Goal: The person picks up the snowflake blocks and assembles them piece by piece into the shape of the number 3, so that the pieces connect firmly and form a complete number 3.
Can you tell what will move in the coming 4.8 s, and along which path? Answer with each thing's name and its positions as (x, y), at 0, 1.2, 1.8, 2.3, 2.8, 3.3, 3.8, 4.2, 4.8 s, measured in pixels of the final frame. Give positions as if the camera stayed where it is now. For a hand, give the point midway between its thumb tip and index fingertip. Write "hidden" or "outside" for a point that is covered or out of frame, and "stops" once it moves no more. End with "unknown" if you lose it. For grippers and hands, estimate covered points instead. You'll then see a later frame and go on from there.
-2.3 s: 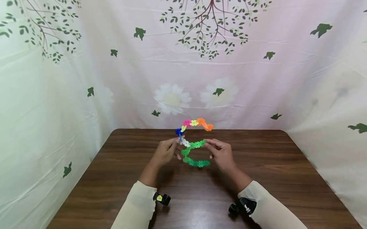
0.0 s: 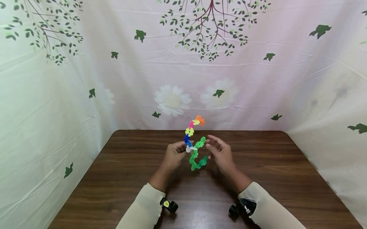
colorful snowflake block number 3: (196, 148) (198, 147) (198, 149) (199, 148) (200, 148) (203, 151) (203, 153) (202, 155) (201, 157)
left hand: (195, 148) (191, 145) (190, 145) (189, 147) (190, 146) (194, 150) (195, 152) (195, 155) (194, 157)
right hand: (210, 141) (204, 151) (205, 152) (207, 151) (206, 150) (209, 153) (209, 154) (207, 159) (205, 161)

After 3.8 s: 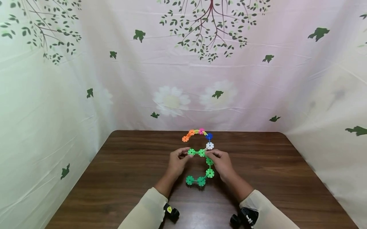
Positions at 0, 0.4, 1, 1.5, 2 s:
left hand: (194, 153) (194, 155) (193, 157) (194, 159) (194, 160)
right hand: (208, 154) (206, 159) (204, 161) stops

